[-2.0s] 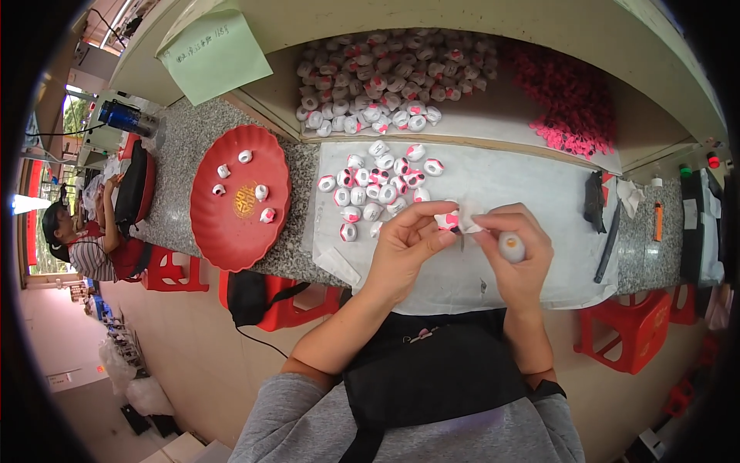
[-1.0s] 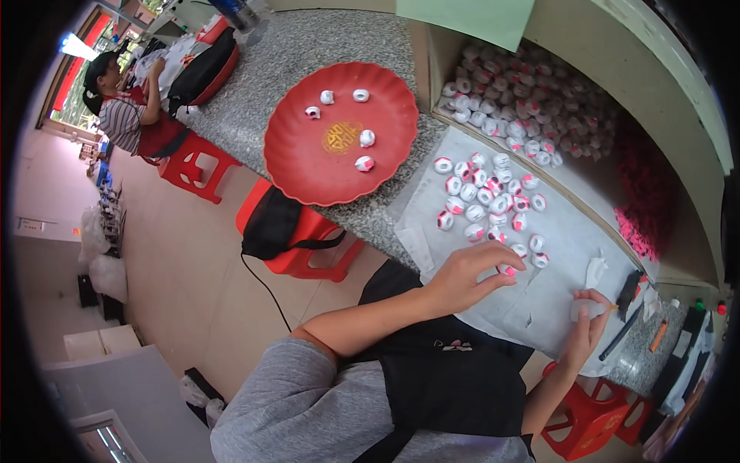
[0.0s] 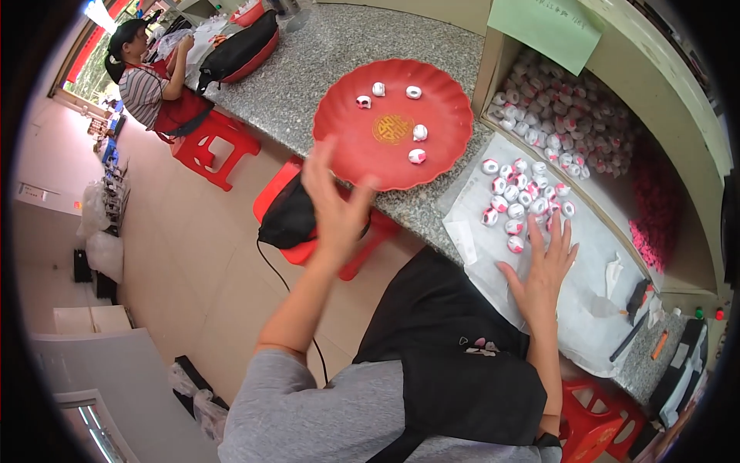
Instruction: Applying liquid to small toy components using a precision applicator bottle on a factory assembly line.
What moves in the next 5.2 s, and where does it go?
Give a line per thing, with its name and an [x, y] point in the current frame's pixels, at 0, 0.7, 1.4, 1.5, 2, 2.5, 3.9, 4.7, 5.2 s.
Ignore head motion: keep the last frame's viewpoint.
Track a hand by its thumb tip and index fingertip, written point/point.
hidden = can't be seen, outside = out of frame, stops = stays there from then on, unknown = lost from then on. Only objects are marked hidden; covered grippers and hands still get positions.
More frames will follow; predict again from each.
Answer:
red scalloped plate: [393, 126] [317, 233] [413, 269] [422, 269] [420, 265] hidden hidden [365, 271] [326, 177]
bunch of white and pink toy heads: [524, 197] [524, 197] [513, 204] [501, 214] [451, 239] [434, 246] [421, 278] [369, 272] [332, 181]
left hand: [377, 180]/[333, 143] [236, 245]/[236, 205] [351, 261]/[357, 229] [362, 260]/[368, 227] [357, 260]/[361, 224] unknown
right hand: [507, 265]/[536, 218] [556, 210]/[564, 190] [528, 198]/[530, 181] [507, 222]/[513, 207] [513, 166]/[514, 152] [437, 219]/[444, 203] [491, 181]/[484, 163] [484, 169]/[475, 151] [501, 159]/[510, 153]

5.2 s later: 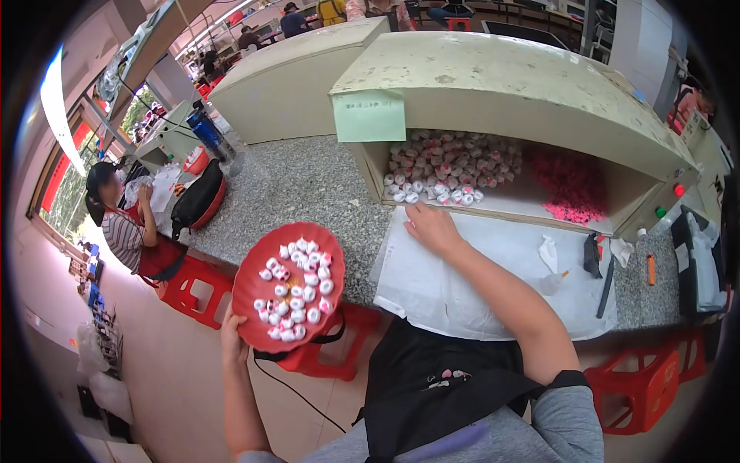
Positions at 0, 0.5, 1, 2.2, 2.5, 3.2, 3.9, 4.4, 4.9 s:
red scalloped plate: [289, 287] [306, 245] stops
needle-tip applicator bottle: [550, 282] [550, 282] [550, 282] [547, 281] [542, 278] [551, 233] [529, 260] stops
bunch of white and pink toy heads: [295, 289] [313, 238] stops
left hand: [244, 322]/[241, 296] [265, 273]/[259, 257] [372, 242]/[372, 216] [487, 155]/[484, 146] [486, 159]/[483, 143] [475, 262]/[475, 245] [482, 272]/[479, 250] stops
right hand: [408, 223]/[413, 214] [455, 140]/[465, 132] [427, 210]/[428, 193] [542, 290]/[549, 275] [537, 287]/[545, 271] [552, 244]/[557, 230] [521, 273]/[547, 259] [512, 282]/[543, 263] [512, 281]/[542, 264]

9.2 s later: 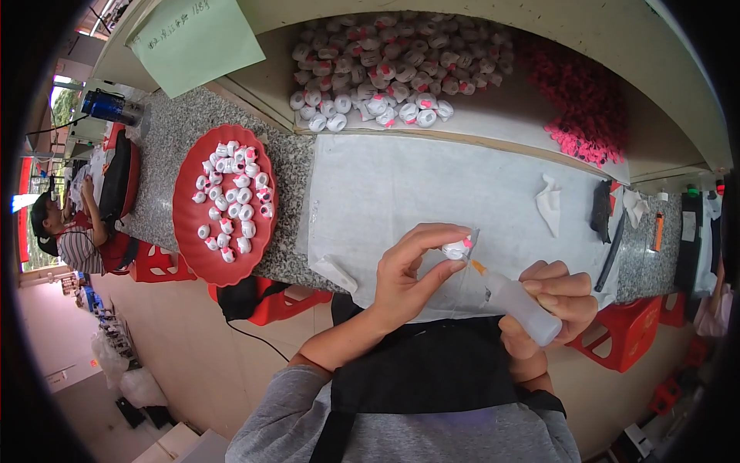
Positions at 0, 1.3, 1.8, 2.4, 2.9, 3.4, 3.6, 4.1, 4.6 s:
needle-tip applicator bottle: [525, 309] [561, 155] [514, 253] [510, 265] [505, 266] [495, 267] stops
white and pink toy head: [458, 248] [429, 231] [441, 234] [450, 245] [452, 253] [458, 263] [457, 265] [457, 267] [457, 260]
tiny pink toy sunglasses: hidden [523, 147] [476, 246] [457, 265] [457, 259] [459, 272] hidden hidden hidden
left hand: [457, 266]/[461, 237] [434, 250]/[425, 210] [447, 254]/[440, 216] [447, 261]/[448, 230] [453, 270]/[456, 242] [447, 277]/[454, 249] [447, 278]/[453, 254] [449, 278]/[454, 257] [448, 274]/[454, 249]
right hand: [491, 327]/[544, 300] [533, 156]/[533, 136] [475, 255]/[482, 245] [468, 270]/[477, 262] [467, 264]/[477, 252] [455, 278]/[463, 246] [456, 280]/[463, 253] [455, 280]/[463, 255] [459, 272]/[460, 243]

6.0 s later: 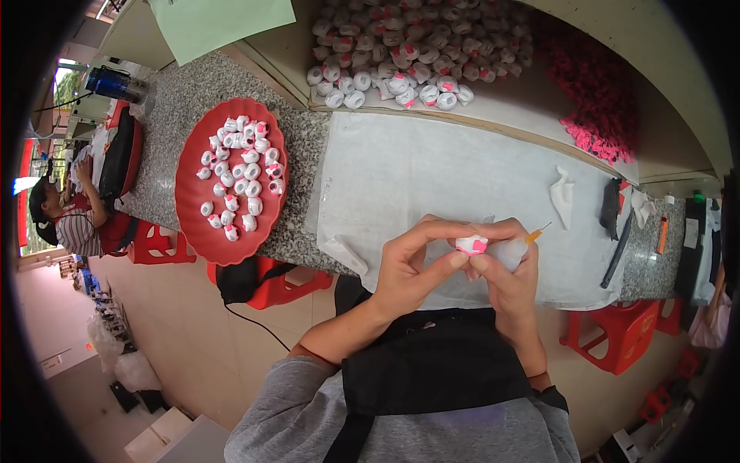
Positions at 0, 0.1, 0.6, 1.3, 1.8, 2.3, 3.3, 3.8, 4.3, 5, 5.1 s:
needle-tip applicator bottle: [510, 252] [509, 252] [511, 256] [506, 244] [506, 252] [549, 238] [563, 247] [532, 305] [528, 314] stops
white and pink toy head: [472, 244] [471, 245] [472, 247] [468, 238] [467, 251] [446, 218] [409, 165] stops
tiny pink toy sunglasses: hidden hidden hidden [468, 248] hidden hidden [413, 166] stops
white and pink toy head: hidden hidden hidden hidden hidden hidden [457, 211] [456, 236] [461, 238] stops
left hand: [460, 258]/[468, 233] [460, 258]/[468, 233] [459, 258]/[469, 234] [455, 252]/[464, 225] [459, 261]/[464, 237] [463, 126]/[477, 99] [451, 226]/[458, 202] [451, 254]/[452, 214] [458, 258]/[459, 218] unknown
right hand: [476, 256]/[477, 229] [475, 256]/[476, 230] [475, 258]/[478, 231] [474, 252]/[473, 225] [468, 261]/[474, 235] [524, 237]/[526, 209] [551, 262]/[567, 231] [512, 331]/[557, 294] [502, 334]/[555, 306] [511, 329]/[558, 312] [511, 330]/[558, 313]

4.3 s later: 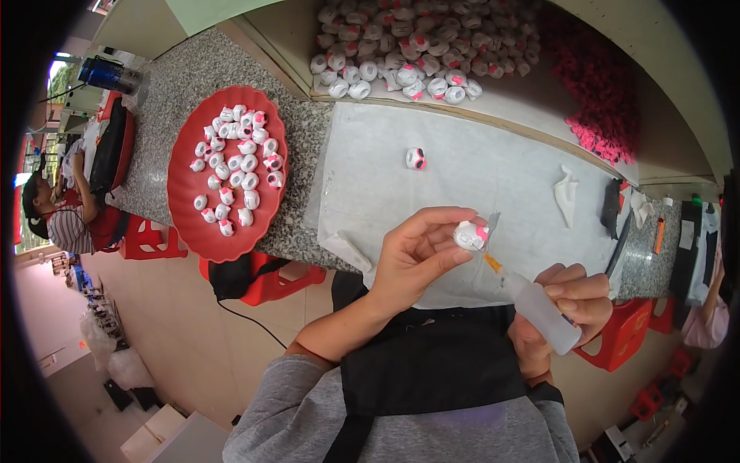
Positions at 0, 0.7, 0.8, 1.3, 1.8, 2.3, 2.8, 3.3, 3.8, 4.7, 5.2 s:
needle-tip applicator bottle: [541, 313] [545, 316] [544, 317] [546, 310] [543, 315] [540, 313] [540, 310] [585, 167] [566, 185] [523, 222] [516, 236]
white and pink toy head: [471, 235] [472, 237] [473, 237] [473, 235] [476, 239] [476, 241] [474, 238] [403, 200] [414, 199] [454, 225] [450, 225]
tiny pink toy sunglasses: hidden hidden hidden hidden hidden hidden hidden hidden hidden [479, 215] [457, 239]
right hand: [516, 333]/[565, 305] [526, 328]/[570, 311] [526, 330]/[570, 312] [525, 321]/[570, 305] [510, 336]/[562, 312] [511, 332]/[564, 309] [516, 325]/[564, 304] [574, 172]/[583, 149] [577, 91]/[576, 78] [484, 217]/[489, 214] [472, 239]/[479, 233]

